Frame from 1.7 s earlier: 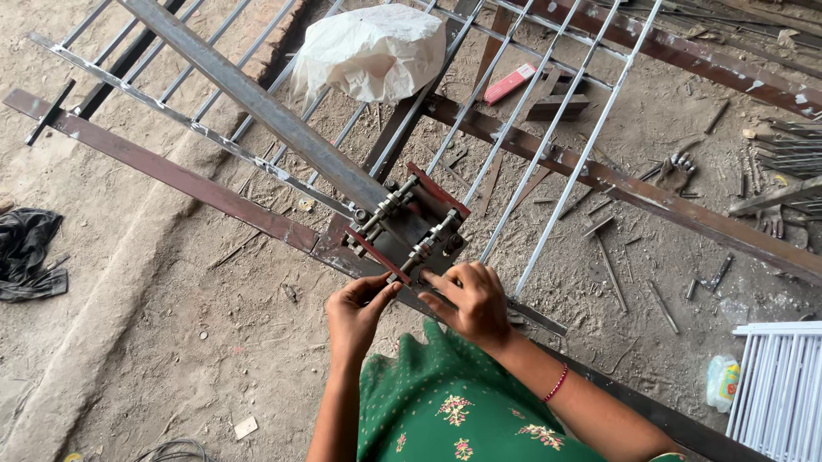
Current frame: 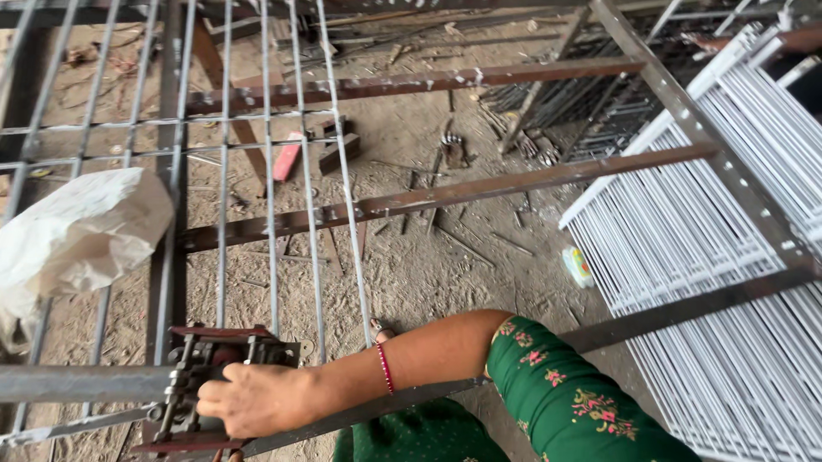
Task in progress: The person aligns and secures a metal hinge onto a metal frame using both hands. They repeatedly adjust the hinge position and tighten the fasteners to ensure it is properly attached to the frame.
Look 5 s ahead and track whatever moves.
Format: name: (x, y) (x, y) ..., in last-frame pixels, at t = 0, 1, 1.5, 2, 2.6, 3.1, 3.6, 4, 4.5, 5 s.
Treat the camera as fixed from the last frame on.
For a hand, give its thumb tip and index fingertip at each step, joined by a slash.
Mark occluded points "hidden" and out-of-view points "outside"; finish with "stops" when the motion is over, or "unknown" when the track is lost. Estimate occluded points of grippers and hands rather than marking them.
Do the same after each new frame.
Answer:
threaded steel bolt with nuts: (249, 359) (235, 372) (231, 380) (236, 384) (239, 389) (236, 395) (232, 402) (227, 409) (233, 399) (233, 402)
left hand: (242, 431)/(230, 427) (223, 451)/(221, 458) (224, 441)/(225, 451) (226, 442)/(227, 453) (228, 452)/outside (229, 454)/outside (232, 452)/outside (229, 452)/(233, 453) (229, 453)/(242, 446) (231, 454)/(245, 449)
right hand: (245, 418)/(258, 407) (237, 411)/(220, 409) (252, 366)/(214, 355) (278, 374)/(251, 358) (289, 370)/(243, 362) (283, 371)/(238, 357) (272, 365)/(220, 357) (241, 413)/(208, 363) (250, 396)/(221, 347) (234, 408)/(201, 356)

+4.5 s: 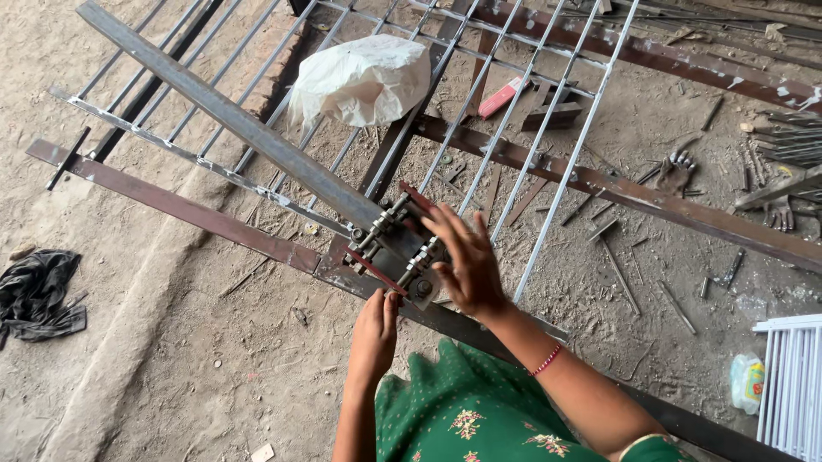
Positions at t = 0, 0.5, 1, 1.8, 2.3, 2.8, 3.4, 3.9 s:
right hand: (444, 264)/(439, 215) (430, 264)/(426, 211) (426, 273)/(413, 223) (433, 252)/(421, 218) (429, 263)/(420, 223) (432, 275)/(418, 232) (446, 271)/(453, 254) (433, 271)/(431, 238)

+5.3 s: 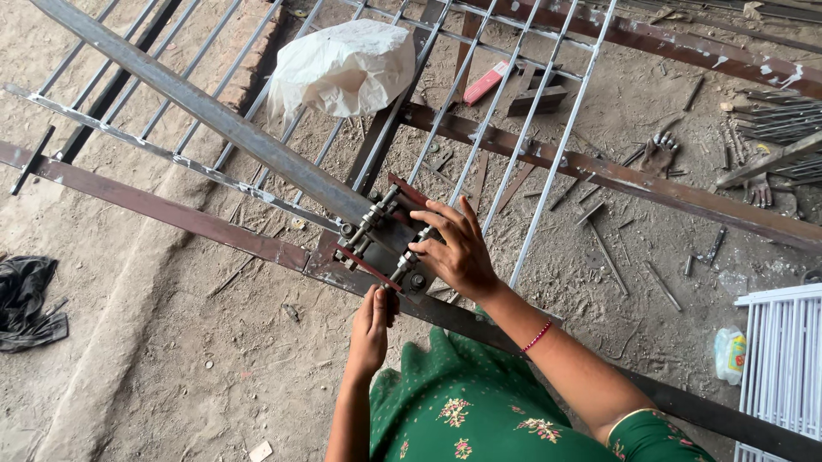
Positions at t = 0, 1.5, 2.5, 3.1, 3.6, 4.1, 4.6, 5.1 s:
threaded steel bolt with nuts: (410, 255) (409, 260) (386, 264) (377, 257) (396, 254) (393, 252) (390, 254) (389, 259)
left hand: (379, 292)/(392, 304) (374, 292)/(394, 299) (341, 283)/(359, 300) (338, 276)/(356, 297) (357, 280)/(378, 293) (358, 273)/(384, 296) (354, 272)/(374, 303) (351, 278)/(374, 308)
right hand: (416, 249)/(415, 250) (408, 268)/(409, 260) (372, 263)/(400, 265) (353, 262)/(381, 260) (389, 273)/(382, 269) (391, 259)/(382, 248) (388, 265)/(375, 256) (388, 274)/(378, 265)

